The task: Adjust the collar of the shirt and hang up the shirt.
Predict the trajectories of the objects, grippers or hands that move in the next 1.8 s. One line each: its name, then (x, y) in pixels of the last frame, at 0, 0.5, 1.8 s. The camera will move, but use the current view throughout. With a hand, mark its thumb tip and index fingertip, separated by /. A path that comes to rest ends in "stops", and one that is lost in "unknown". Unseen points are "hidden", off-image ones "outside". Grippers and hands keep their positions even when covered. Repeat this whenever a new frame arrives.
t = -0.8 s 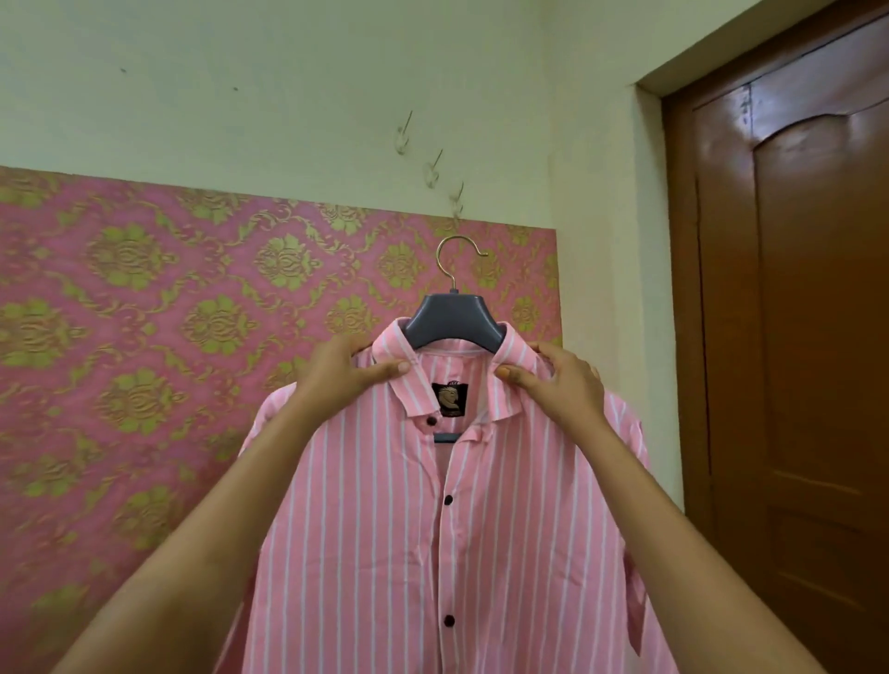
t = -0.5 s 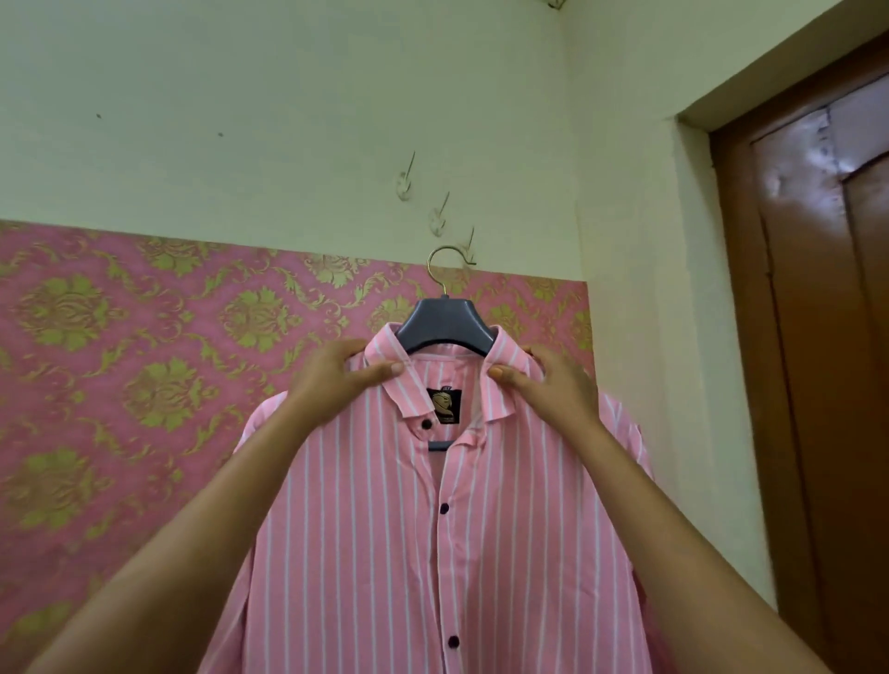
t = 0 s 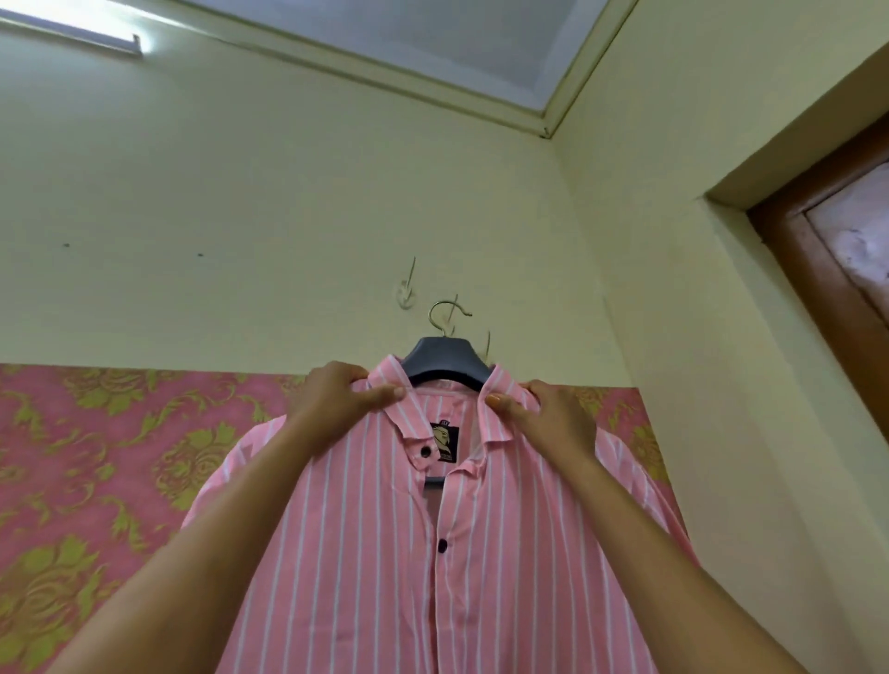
pink striped shirt on a hanger: (439, 535) (421, 472) (449, 535)
left hand: (406, 386)/(371, 408) (393, 333)/(353, 350) (418, 389)/(400, 356)
right hand: (490, 391)/(512, 399) (459, 341)/(492, 362) (487, 410)/(518, 384)

